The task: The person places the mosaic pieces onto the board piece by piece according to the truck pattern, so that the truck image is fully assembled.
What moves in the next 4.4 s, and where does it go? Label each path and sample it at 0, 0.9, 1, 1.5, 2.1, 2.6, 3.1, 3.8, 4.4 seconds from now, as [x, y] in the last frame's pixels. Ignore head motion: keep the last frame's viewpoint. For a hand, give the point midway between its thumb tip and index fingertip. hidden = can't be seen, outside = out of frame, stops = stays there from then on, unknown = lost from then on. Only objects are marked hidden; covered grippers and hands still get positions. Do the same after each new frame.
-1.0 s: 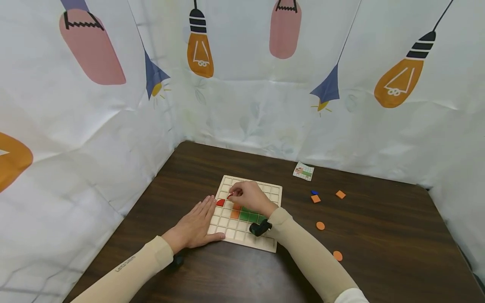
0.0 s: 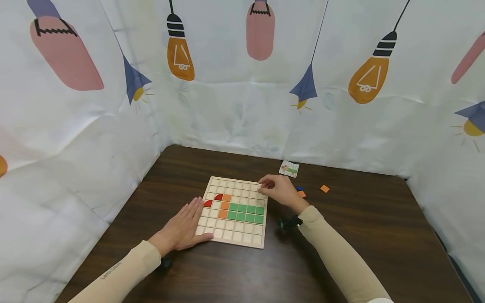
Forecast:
right hand: [251, 188] [290, 181] [292, 182] [295, 186] [293, 189] [293, 188] [294, 187] [293, 188] [287, 188]

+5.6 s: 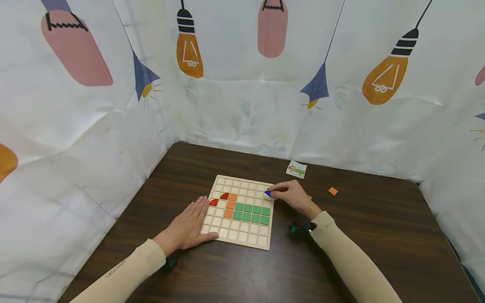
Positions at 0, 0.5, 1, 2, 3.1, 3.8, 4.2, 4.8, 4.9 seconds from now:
blue semicircle mosaic piece: [268, 193] [250, 195] [232, 198] [221, 204] stops
right hand: [262, 194] [244, 197] [226, 199] [212, 204] [212, 204] [214, 202] [224, 200] [250, 194] [256, 192]

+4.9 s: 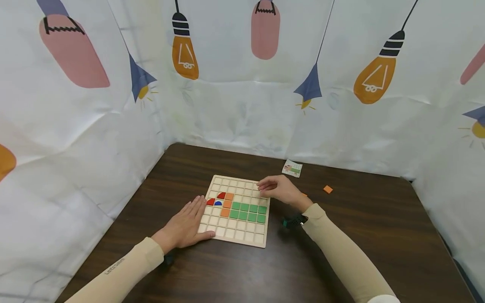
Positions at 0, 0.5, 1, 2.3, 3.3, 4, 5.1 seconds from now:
orange square mosaic piece: [304, 195] [304, 195] [304, 195] [302, 196] [293, 191] [271, 189] [237, 197]
right hand: [252, 191] [276, 187] [293, 191] [297, 197] [287, 193] [264, 190] [230, 200]

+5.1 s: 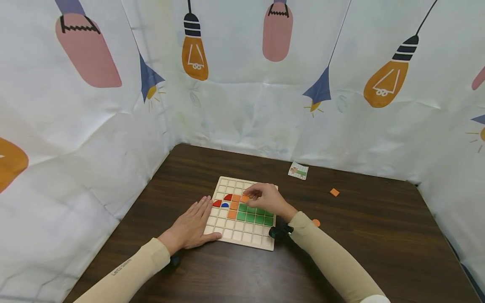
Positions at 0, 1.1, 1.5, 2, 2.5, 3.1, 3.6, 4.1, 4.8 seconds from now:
orange square mosaic piece: [245, 199] [224, 210] stops
right hand: [237, 201] [214, 212] [214, 214] [214, 215] [217, 212] [241, 201] [271, 188] [300, 182] [329, 187]

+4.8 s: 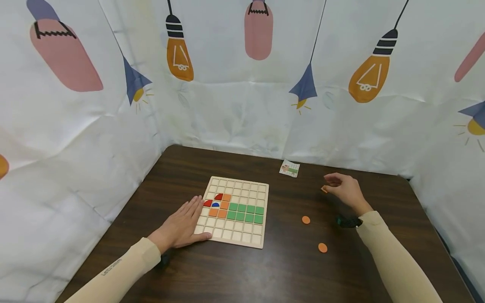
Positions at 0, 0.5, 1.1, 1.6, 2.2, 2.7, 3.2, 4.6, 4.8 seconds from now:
orange square mosaic piece: [324, 189] [325, 189] [324, 190] [322, 190] [313, 186] [299, 184] [282, 182] [232, 193] [225, 196]
right hand: [319, 184] [319, 188] [318, 190] [315, 191] [306, 188] [292, 185] [275, 184] [222, 196] [215, 199]

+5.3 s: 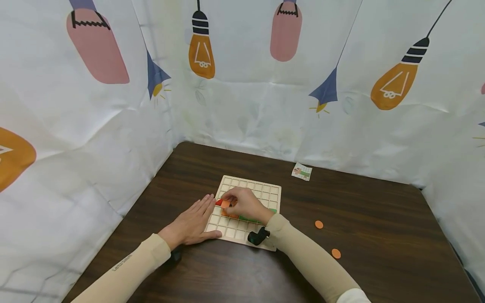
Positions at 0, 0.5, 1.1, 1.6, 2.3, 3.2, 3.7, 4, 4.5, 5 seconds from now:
orange square mosaic piece: [225, 204] [220, 207] stops
right hand: [215, 207] [208, 209] [207, 210] [207, 211] [212, 209] [248, 205] [269, 210] [281, 215] [299, 221] [311, 226]

